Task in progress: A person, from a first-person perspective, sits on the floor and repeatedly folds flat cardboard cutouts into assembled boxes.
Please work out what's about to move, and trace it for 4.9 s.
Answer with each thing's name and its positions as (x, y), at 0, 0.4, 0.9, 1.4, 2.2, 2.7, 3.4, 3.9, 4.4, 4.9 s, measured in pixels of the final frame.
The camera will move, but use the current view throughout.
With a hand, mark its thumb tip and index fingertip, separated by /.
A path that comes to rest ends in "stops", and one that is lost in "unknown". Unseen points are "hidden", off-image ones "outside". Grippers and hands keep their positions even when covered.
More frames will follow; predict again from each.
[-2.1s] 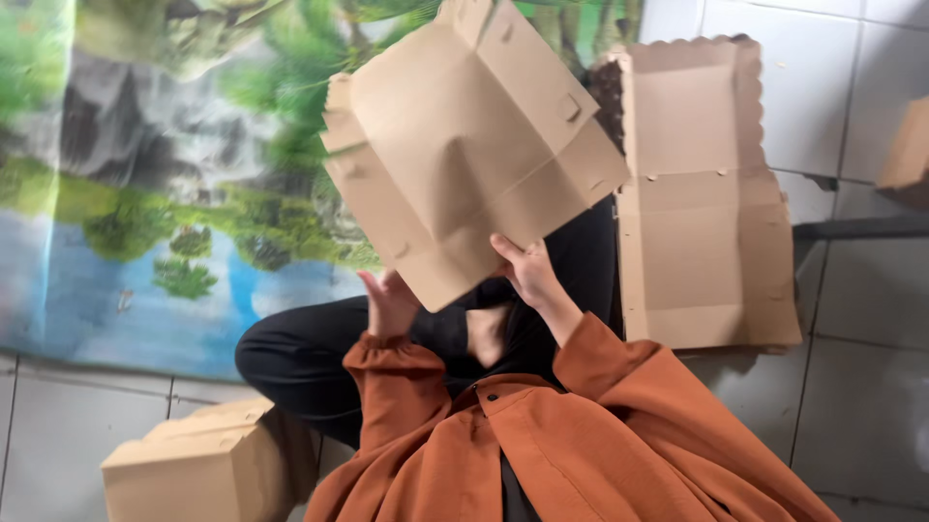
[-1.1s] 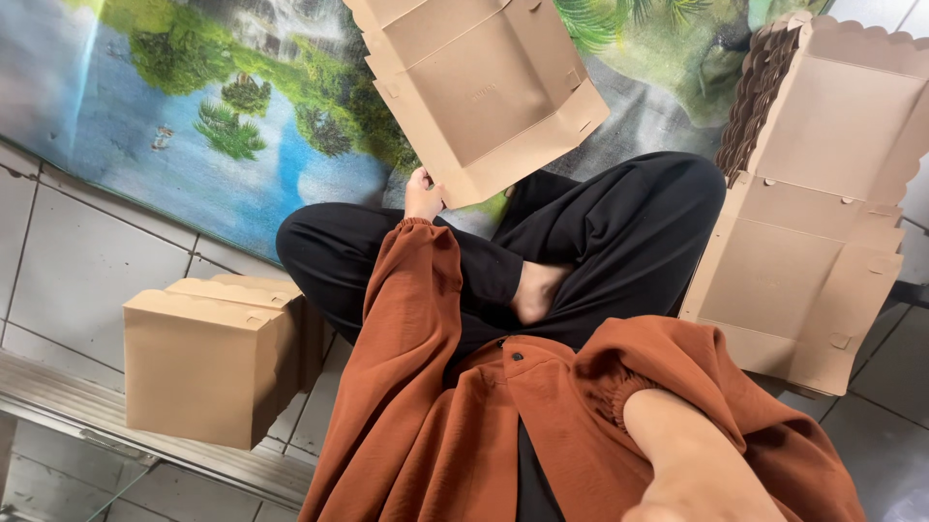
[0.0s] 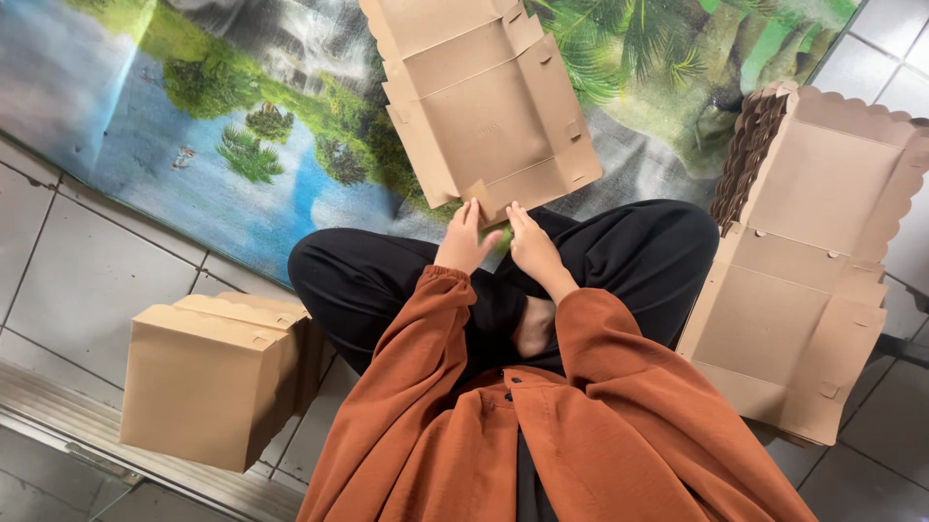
left hand: (499, 234)/(474, 199) (482, 258)/(479, 207) (467, 250)/(468, 224) (471, 243)/(472, 224) (475, 242)/(472, 228) (475, 243)/(471, 237) (477, 234)/(474, 235) (513, 223)/(523, 212) (552, 202)/(566, 185) (556, 208)/(560, 189)
right hand: (517, 239)/(509, 208) (511, 239)/(488, 211) (499, 242)/(477, 220) (487, 238)/(470, 222) (483, 230)/(462, 215) (468, 226)/(453, 207) (583, 198)/(569, 156) (564, 218)/(539, 195) (577, 204)/(560, 172) (561, 190)/(552, 177)

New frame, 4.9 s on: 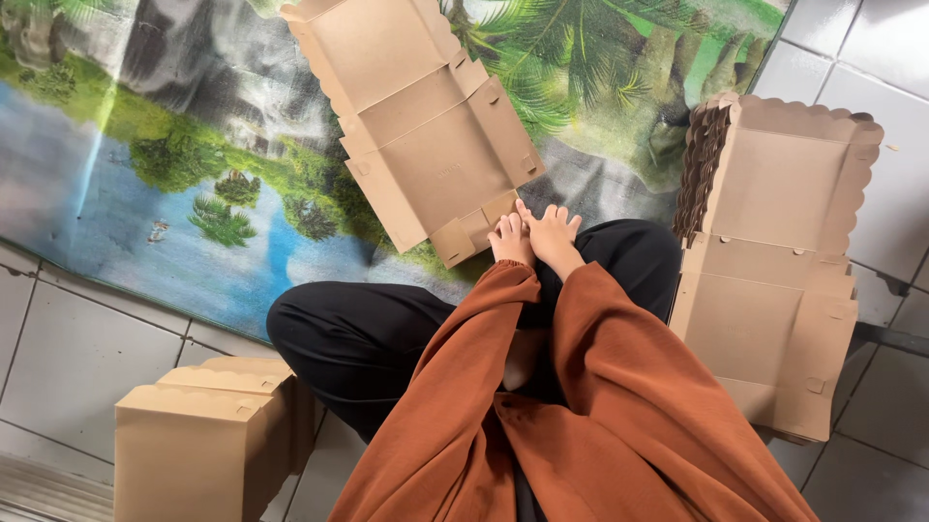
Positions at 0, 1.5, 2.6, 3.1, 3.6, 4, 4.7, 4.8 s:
brown cardboard box cutout: (418, 116) (420, 114) (451, 132) (457, 128) (424, 190) (437, 182) stops
left hand: (525, 234)/(527, 214) (500, 253)/(508, 214) (355, 262)/(357, 240) (358, 263)/(360, 242) (355, 261)/(358, 240) (461, 257)/(474, 239) (499, 243)/(503, 217) (499, 240)/(503, 217)
right hand: (527, 216)/(518, 205) (528, 238)/(530, 236) (559, 219)/(545, 205) (501, 211)/(488, 191) (510, 230)/(498, 233) (516, 206)/(513, 189) (520, 235)/(505, 211) (518, 234)/(504, 210)

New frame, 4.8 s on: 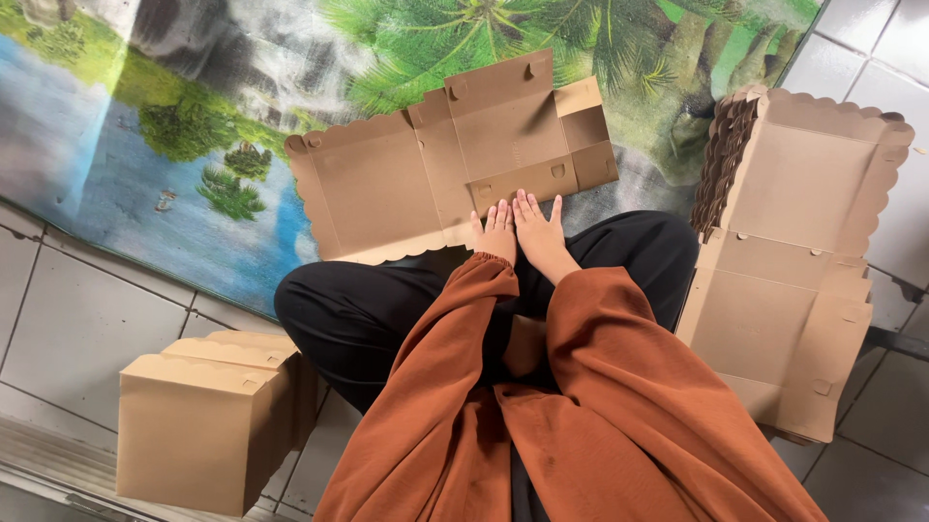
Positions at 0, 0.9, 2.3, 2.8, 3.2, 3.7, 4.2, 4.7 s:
left hand: (507, 231)/(512, 207) (502, 238)/(491, 210) (467, 235)/(466, 204) (448, 241)/(447, 219) (444, 260)/(443, 236) (448, 263)/(447, 238) (454, 258)/(456, 228) (452, 255)/(455, 225)
right hand: (527, 226)/(514, 201) (563, 216)/(560, 190) (502, 239)/(491, 215) (492, 247)/(478, 221) (517, 256)/(493, 222) (486, 259)/(466, 236) (481, 248)/(460, 225) (477, 245)/(459, 224)

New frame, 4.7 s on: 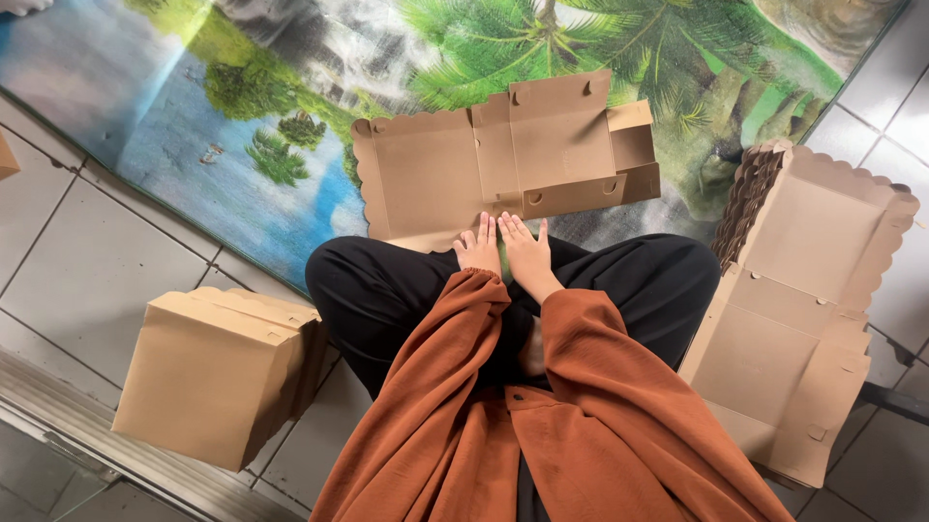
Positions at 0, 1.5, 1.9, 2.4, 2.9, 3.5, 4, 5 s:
brown cardboard box cutout: (502, 160) (584, 130) stops
left hand: (486, 248)/(493, 220) (476, 240)/(471, 209) (472, 245)/(468, 211) (477, 238)/(483, 207) (485, 234)/(495, 204) (487, 231)/(491, 204) (487, 231)/(492, 203) (485, 213)/(474, 181)
right hand: (512, 242)/(498, 218) (562, 234)/(544, 229) (526, 244)/(502, 218) (509, 219)/(498, 198) (512, 228)/(496, 189) (533, 228)/(509, 188) (564, 221)/(546, 174) (521, 246)/(517, 231)

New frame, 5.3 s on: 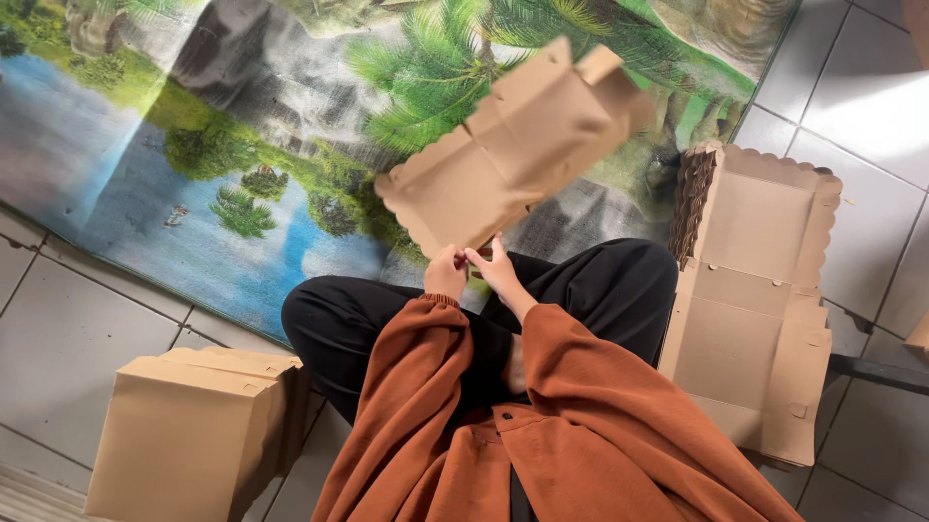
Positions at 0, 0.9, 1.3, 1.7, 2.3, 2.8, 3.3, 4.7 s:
brown cardboard box cutout: (508, 148) (454, 115) stops
left hand: (469, 260)/(463, 258) (467, 262)/(465, 234) (466, 263)/(466, 234) (466, 268)/(466, 235) (466, 268)/(465, 234) (429, 259)/(418, 244) (449, 264)/(446, 236) (458, 244)/(455, 232)
right hand: (463, 249)/(498, 233) (540, 238)/(519, 225) (529, 244)/(516, 219) (524, 244)/(520, 217) (527, 244)/(520, 226) (530, 247)/(518, 226) (529, 246)/(519, 231) (502, 244)/(497, 224)

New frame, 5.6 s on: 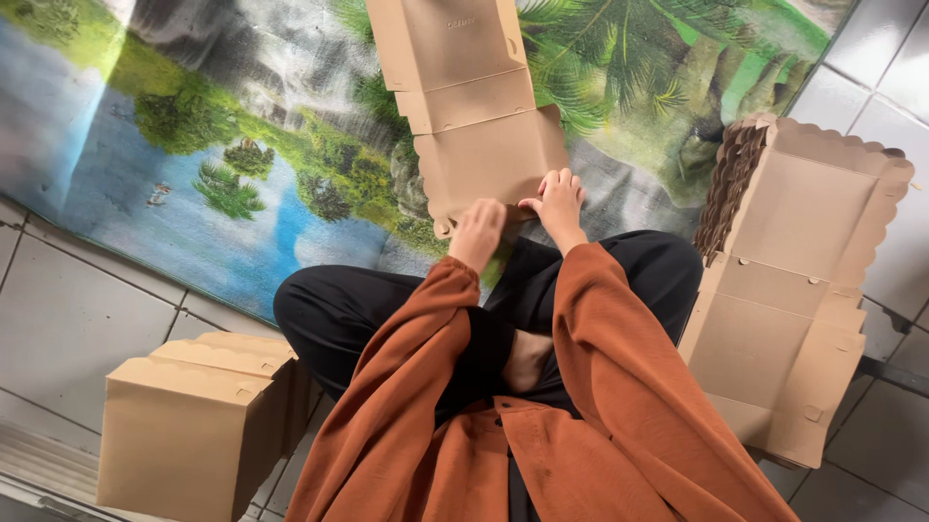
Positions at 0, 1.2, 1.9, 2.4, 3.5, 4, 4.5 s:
brown cardboard box cutout: (473, 99) (474, 94) (470, 97) (470, 99) (467, 104) (473, 105) (480, 120)
left hand: (498, 217)/(500, 206) (474, 237)/(461, 217) (468, 228)/(460, 218) (474, 234)/(476, 220) (484, 255)/(472, 228) (476, 245)/(471, 243) (503, 262)/(506, 251)
right hand: (522, 205)/(544, 193) (544, 247)/(527, 203) (541, 245)/(525, 202) (538, 246)/(523, 202) (548, 249)/(554, 195) (496, 253)/(511, 250) (537, 234)/(548, 218)

